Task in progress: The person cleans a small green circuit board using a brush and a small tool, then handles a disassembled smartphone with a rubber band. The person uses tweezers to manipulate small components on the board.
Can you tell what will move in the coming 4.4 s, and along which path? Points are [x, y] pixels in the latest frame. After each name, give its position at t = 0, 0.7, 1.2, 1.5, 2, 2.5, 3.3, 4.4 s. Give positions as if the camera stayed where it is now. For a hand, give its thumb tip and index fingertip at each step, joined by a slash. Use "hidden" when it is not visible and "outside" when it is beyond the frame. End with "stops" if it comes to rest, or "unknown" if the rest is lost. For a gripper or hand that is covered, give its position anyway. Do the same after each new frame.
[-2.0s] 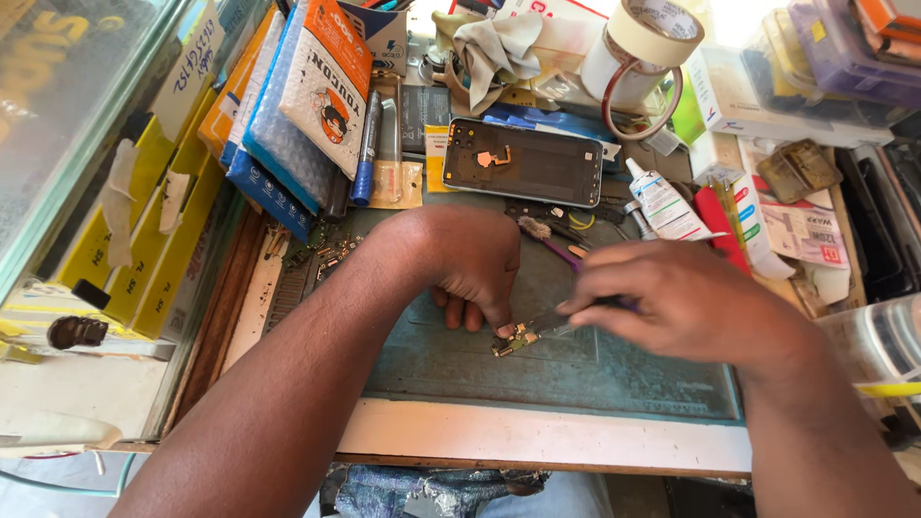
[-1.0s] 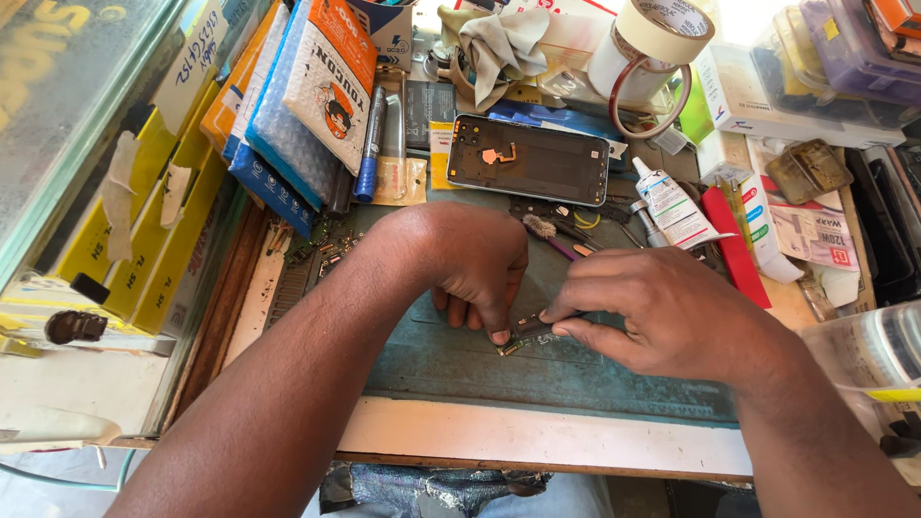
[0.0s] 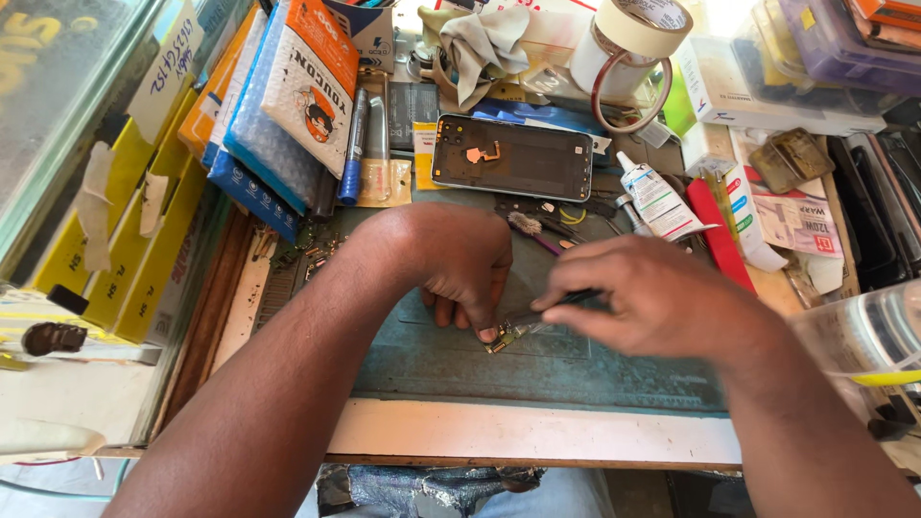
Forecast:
black-handled cleaning brush: [567, 302] [588, 282] [566, 296] [566, 301] [576, 293] [603, 230] [637, 201] [624, 187]
left hand: [480, 344]/[469, 319] [480, 343]/[470, 322] [480, 343]/[470, 319] [482, 344]/[472, 319] [480, 345]/[470, 321] [485, 315]/[481, 304] [525, 349]/[496, 306] outside
right hand: [556, 327]/[554, 309] [564, 303]/[560, 287] [556, 323]/[552, 312] [556, 324]/[549, 310] [564, 316]/[556, 299] [596, 247]/[594, 217] [629, 214]/[647, 195] [626, 211]/[645, 193]

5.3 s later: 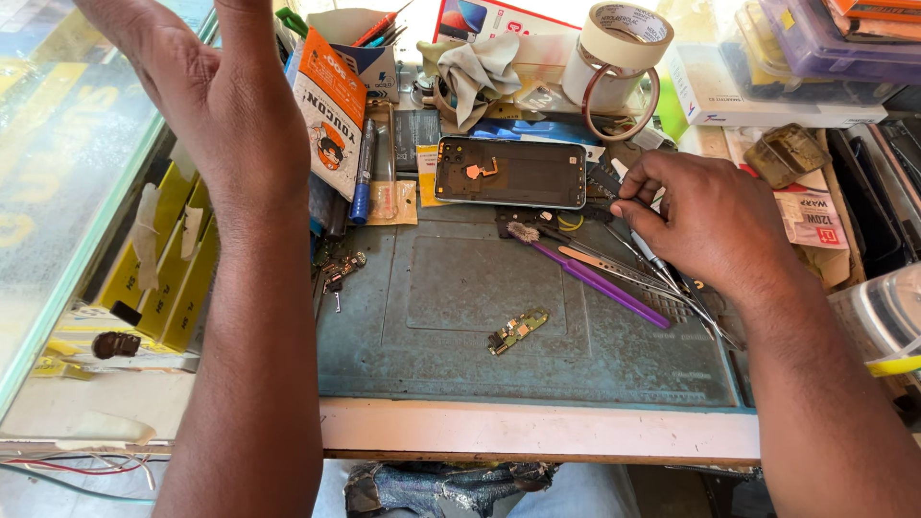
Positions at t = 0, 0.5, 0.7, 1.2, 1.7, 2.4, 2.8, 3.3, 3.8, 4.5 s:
black-handled cleaning brush: [613, 190] [610, 190] [606, 192] [605, 192] [620, 189] [646, 206] [635, 222] [672, 184] [669, 175] [664, 178]
left hand: [228, 14]/outside outside outside outside [551, 181]/[525, 173] [502, 321]/[475, 289] [516, 369]/[494, 321] [502, 349]/[505, 326] [507, 342]/[498, 319] [498, 343]/[497, 314]
right hand: [622, 214]/[638, 197] [615, 218]/[634, 199] [618, 221]/[636, 201] [615, 219]/[632, 200] [633, 217]/[651, 200] [668, 223]/[655, 195] [636, 240]/[633, 198] [671, 211]/[685, 188] [668, 200]/[674, 186] [649, 256]/[657, 245]

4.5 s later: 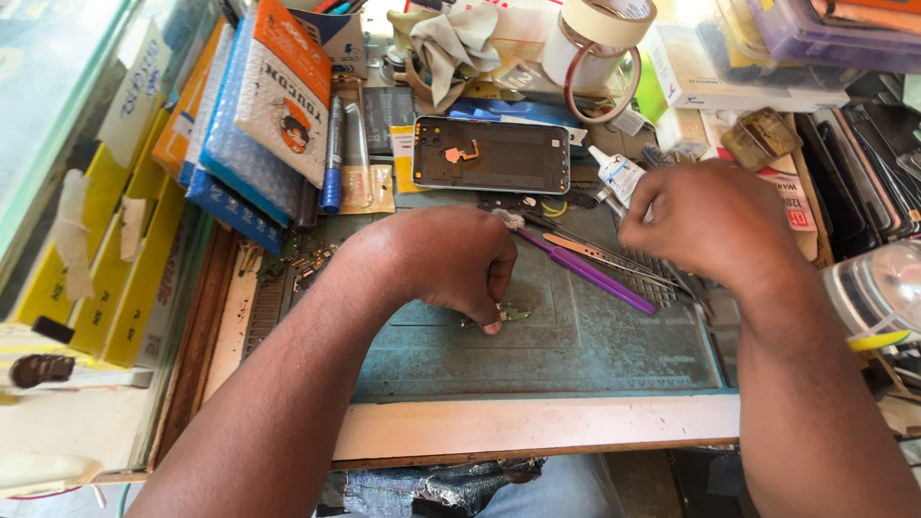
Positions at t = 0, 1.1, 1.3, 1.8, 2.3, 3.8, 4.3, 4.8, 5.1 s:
small green circuit board: [508, 314] [517, 283] [527, 282] [514, 315] [517, 312] [511, 306] stops
thin metal scraping tool: hidden [638, 184] [647, 220] [633, 228] [602, 221] [604, 254] [601, 253] [602, 243] [598, 251]
left hand: [485, 333]/[482, 303] [489, 317]/[466, 270] [496, 312]/[458, 261] [477, 304]/[479, 270] [480, 304]/[498, 279] [478, 294]/[461, 272] stops
right hand: [635, 239]/[643, 228] [614, 186]/[580, 187] [566, 237]/[546, 222] [561, 287]/[550, 277] [553, 286]/[541, 284] [542, 305]/[531, 289] stops

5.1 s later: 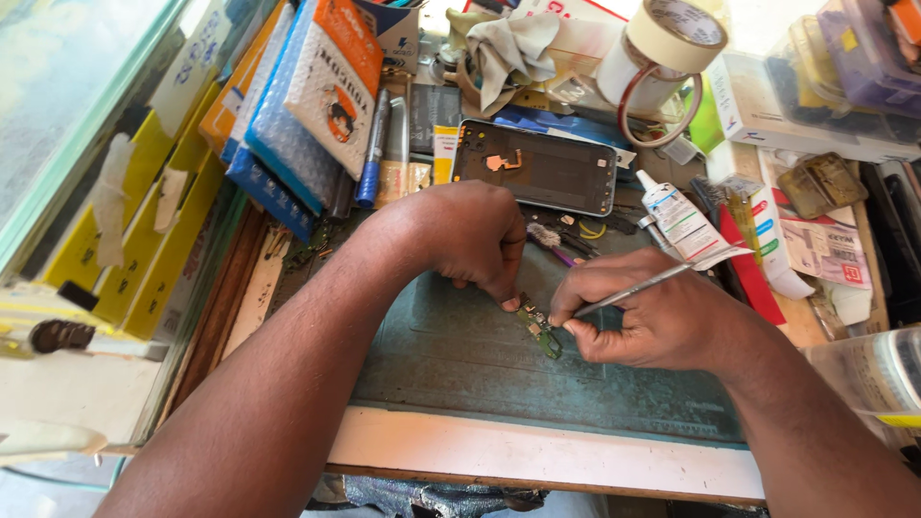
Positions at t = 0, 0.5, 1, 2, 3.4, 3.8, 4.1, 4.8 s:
thin metal scraping tool: [640, 286] [642, 266] [648, 269] [645, 274] [638, 277] [635, 269] [638, 267] [667, 254]
right hand: [571, 332]/[564, 317] [571, 324]/[561, 309] [573, 322]/[566, 307] [576, 325]/[569, 310] [561, 327]/[558, 309] [562, 321]/[559, 304] [562, 321]/[560, 303] [577, 304]/[578, 292]

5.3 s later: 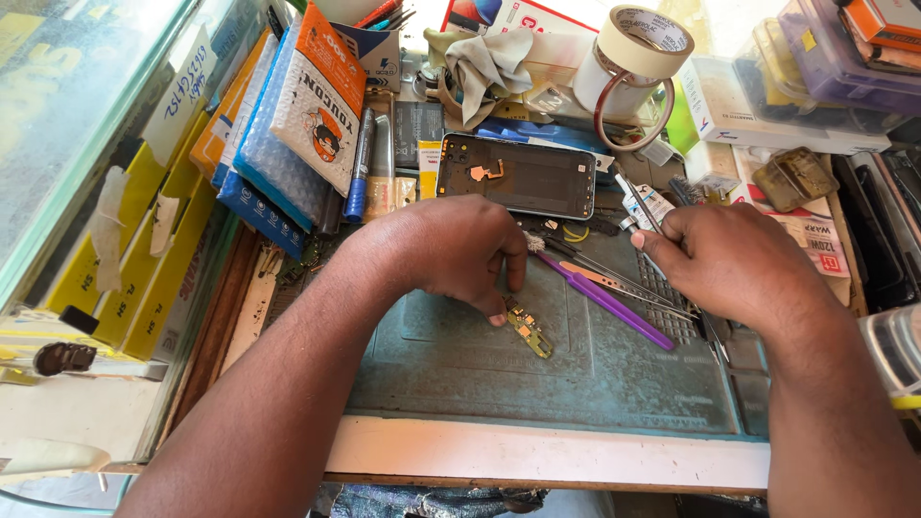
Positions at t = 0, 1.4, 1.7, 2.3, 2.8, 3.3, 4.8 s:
small green circuit board: [528, 331] [358, 270] [344, 294] stops
thin metal scraping tool: [662, 235] [644, 265] stops
left hand: [488, 327]/[507, 288] [341, 267]/[341, 238] outside [237, 389]/[218, 356] [245, 354]/[224, 317] [255, 361]/[232, 318] outside
right hand: [635, 240]/[673, 258] [636, 269]/[674, 264] [629, 235]/[673, 246] [610, 221]/[650, 236] [595, 247]/[627, 238] [592, 249]/[617, 236] outside

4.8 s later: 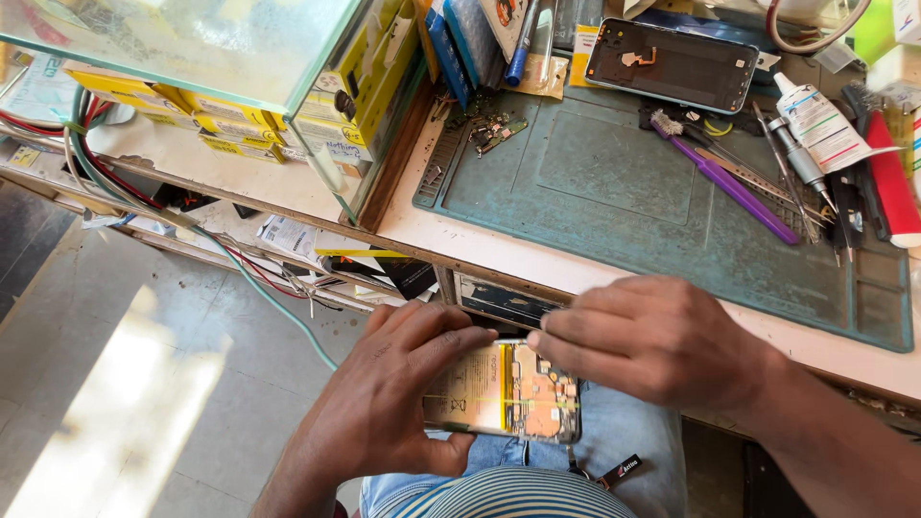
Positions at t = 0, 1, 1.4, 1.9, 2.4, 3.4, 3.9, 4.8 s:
smartphone with rubber band: [497, 388] [477, 396] [365, 342] [327, 312] [316, 295] [450, 252] [473, 195] [466, 195]
left hand: [463, 445]/[487, 331] [471, 406]/[474, 367] [388, 367]/[376, 317] [356, 324]/[361, 281] [341, 306]/[330, 263] [455, 271]/[449, 230] [485, 217]/[493, 177] [465, 213]/[473, 176]
right hand: [567, 356]/[544, 337] [525, 381]/[505, 332] [424, 367]/[423, 307] [401, 340]/[404, 303] [395, 366]/[398, 308] [452, 337]/[470, 280] [564, 231]/[558, 210] [535, 229]/[524, 207]

